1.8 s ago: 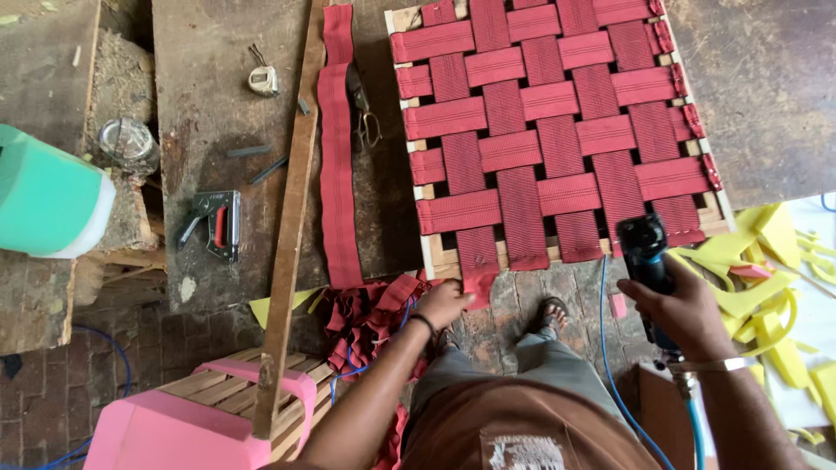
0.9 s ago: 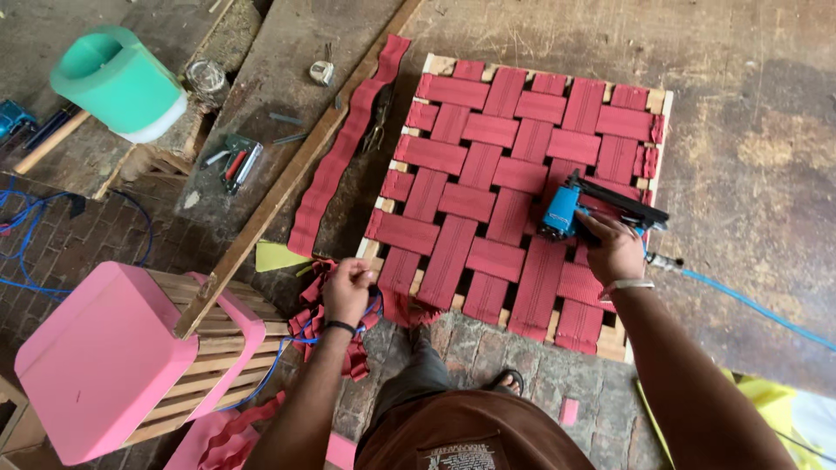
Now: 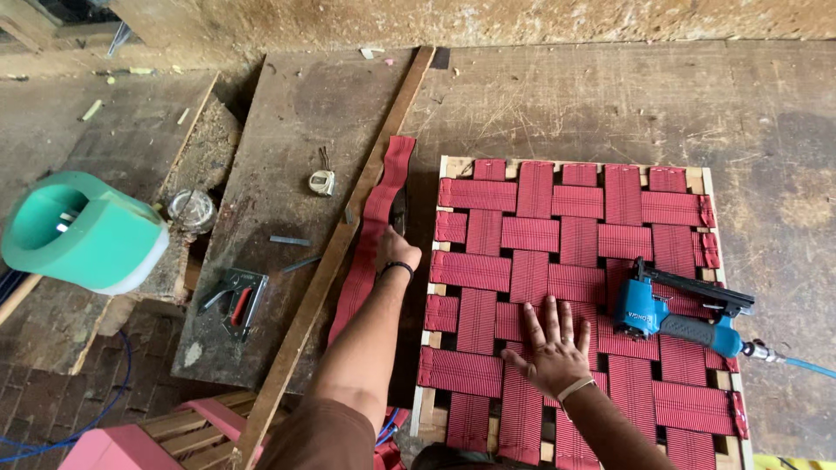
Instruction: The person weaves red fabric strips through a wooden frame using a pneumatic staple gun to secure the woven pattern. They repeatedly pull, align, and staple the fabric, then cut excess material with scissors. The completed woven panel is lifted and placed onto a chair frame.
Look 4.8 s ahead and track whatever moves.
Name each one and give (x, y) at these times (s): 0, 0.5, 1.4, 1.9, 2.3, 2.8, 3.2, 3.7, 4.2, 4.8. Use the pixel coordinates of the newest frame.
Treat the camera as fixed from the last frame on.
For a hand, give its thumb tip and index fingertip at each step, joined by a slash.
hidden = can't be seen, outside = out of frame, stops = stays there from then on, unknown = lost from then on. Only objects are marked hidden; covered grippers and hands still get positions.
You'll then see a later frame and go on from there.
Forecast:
blue pneumatic staple gun: (677, 313) (677, 313) (677, 313) (677, 313) (677, 313) (677, 313) (677, 313) (677, 313) (669, 273) (716, 329)
large metal scissors: (397, 222) (413, 283) (611, 454) (578, 436) (560, 441) (539, 440) (431, 386) (370, 254) (370, 242) (370, 242)
long red webbing strip: (389, 441) (389, 441) outside outside (398, 467) (402, 451) (348, 331) (365, 298) (369, 270) (369, 270)
left hand: (409, 247)/(391, 227) (422, 285)/(413, 289) (491, 447)/(455, 434) (507, 444)/(499, 443) (504, 440)/(494, 438) (466, 465)/(448, 451) (288, 243)/(280, 248) (322, 163)/(325, 160) (379, 272)/(375, 255) (648, 446)/(652, 429)
right hand: (505, 351)/(529, 303) (522, 355)/(540, 301) outside (628, 455)/(633, 448) (612, 455)/(619, 450) (583, 459)/(598, 448) (480, 395)/(493, 371) (404, 271)/(405, 256) (627, 283)/(633, 260) (687, 358)/(715, 320)

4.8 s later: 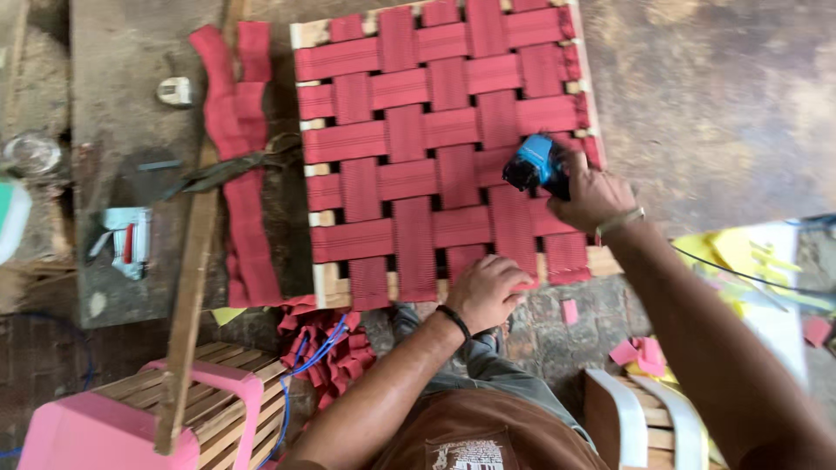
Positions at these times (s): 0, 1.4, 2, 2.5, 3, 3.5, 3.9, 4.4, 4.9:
blue pneumatic staple gun: (555, 172) (598, 318) (576, 329) (537, 333) (515, 341) (481, 345) (477, 355) (466, 363) (435, 337)
left hand: (523, 297)/(526, 282) (511, 305)/(519, 285) (508, 281)/(504, 277) (462, 319)/(460, 289) (443, 294)/(443, 291) (397, 307)/(396, 292) (395, 318)/(388, 311) (398, 305)/(391, 296) (373, 294)/(369, 283)
right hand: (556, 207)/(577, 161) (581, 326)/(594, 336) (556, 334)/(566, 349) (521, 344)/(536, 356) (492, 355)/(505, 370) (453, 357)/(466, 372) (443, 367)/(455, 389) (429, 375)/(437, 394) (402, 350)/(412, 372)

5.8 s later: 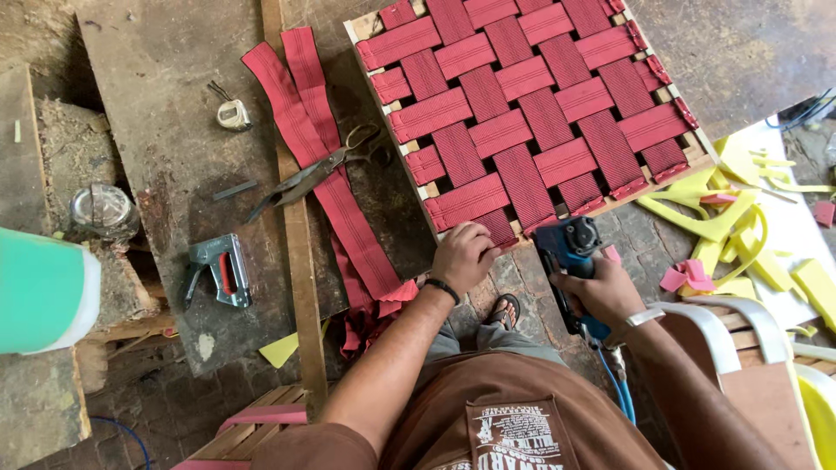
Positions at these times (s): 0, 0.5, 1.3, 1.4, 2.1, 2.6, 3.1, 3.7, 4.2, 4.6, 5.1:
blue pneumatic staple gun: (575, 272) (553, 274) (557, 280) (577, 274) (727, 120) (700, 78) (698, 54) stops
left hand: (501, 252)/(494, 242) (477, 246)/(485, 241) (455, 237)/(467, 239) (456, 235)/(470, 238) (532, 116)/(524, 86) (538, 126)/(509, 94) (525, 106)/(496, 76) (504, 96)/(479, 60) stops
right hand: (556, 277)/(569, 289) (534, 284)/(543, 294) (538, 290)/(553, 306) (555, 287)/(568, 303) (714, 142)/(723, 111) (686, 104)/(687, 71) (584, 89)/(583, 53) (510, 73)/(508, 24) (500, 95)/(498, 59) (506, 91)/(504, 54) (509, 91)/(510, 45)

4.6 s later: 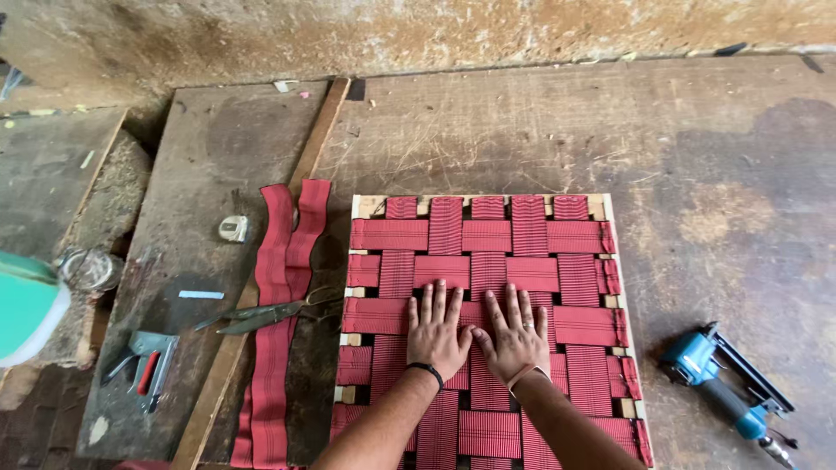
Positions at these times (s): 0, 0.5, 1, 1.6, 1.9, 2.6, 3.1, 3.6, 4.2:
wooden seat panel with woven red webbing: (486, 333) (486, 333) (486, 333) (475, 337) (494, 346) (496, 330) (497, 328) (491, 358) (469, 391)
left hand: (471, 327)/(457, 287) (472, 329)/(458, 287) (471, 318)/(458, 277) (445, 370)/(434, 330) (452, 423)/(430, 384) outside/(448, 458) outside outside outside
right hand: (472, 329)/(488, 290) (476, 330)/(492, 289) (476, 319)/(493, 281) (470, 346)/(494, 286) (477, 361)/(495, 280) (487, 345)/(500, 274) (483, 341)/(500, 269) (474, 371)/(509, 306) (470, 421)/(484, 362)

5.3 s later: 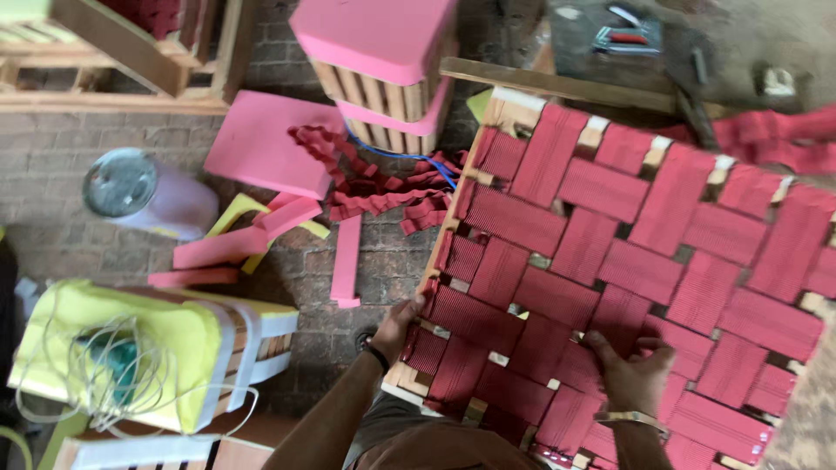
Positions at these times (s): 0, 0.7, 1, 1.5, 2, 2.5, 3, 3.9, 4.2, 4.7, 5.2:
wooden seat panel with woven red webbing: (620, 294) (513, 278) (494, 234) (419, 102) outside outside outside outside stops
left hand: (419, 298)/(429, 309) (396, 314)/(415, 327) (359, 299)/(381, 310) (311, 203)/(335, 210) (280, 70)/(306, 94) (258, 17)/(277, 35) (274, 75)/(288, 99) (341, 93)/(341, 106) (379, 79)/(377, 95) (423, 28)/(420, 41) outside/(418, 4)
right hand: (592, 341)/(642, 348) (632, 317)/(637, 318) (575, 275)/(602, 269) (479, 126)/(505, 119) outside outside outside (400, 6)/(397, 12) outside outside outside

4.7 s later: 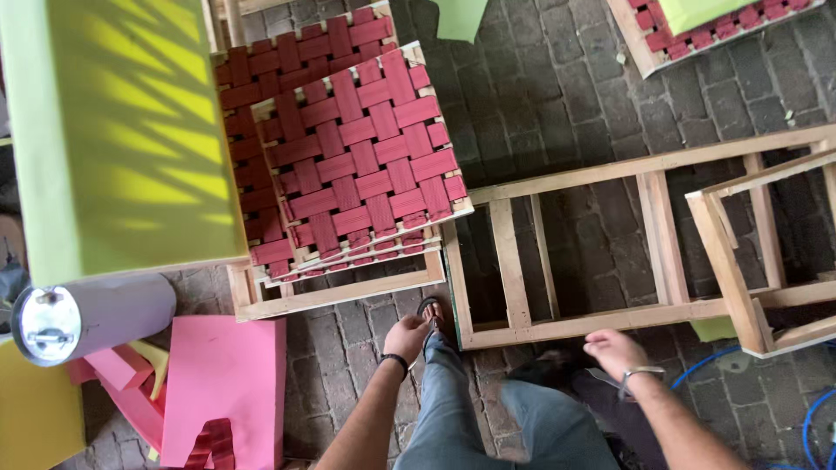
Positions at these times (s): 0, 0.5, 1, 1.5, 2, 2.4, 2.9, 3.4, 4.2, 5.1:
small bare wooden frame: (777, 255) (777, 255) (711, 175) (688, 186) (689, 179) (615, 176) (452, 136) (374, 72) (198, 134) outside
left hand: (426, 326)/(422, 325) (457, 303)/(456, 301) (433, 315)/(435, 315) (470, 303)/(466, 303) (459, 291)/(455, 289) (472, 216)/(462, 211) (393, 106)/(412, 112) (314, 89)/(325, 71) (158, 145)/(164, 136) outside
right hand: (584, 345)/(587, 339) (620, 252)/(636, 240) (643, 198)/(698, 182) (628, 211)/(646, 199) (649, 200)/(663, 188) (603, 185)/(627, 192) (480, 128)/(497, 138) (383, 62)/(397, 68) (217, 108)/(226, 111) (65, 311)/(40, 314)

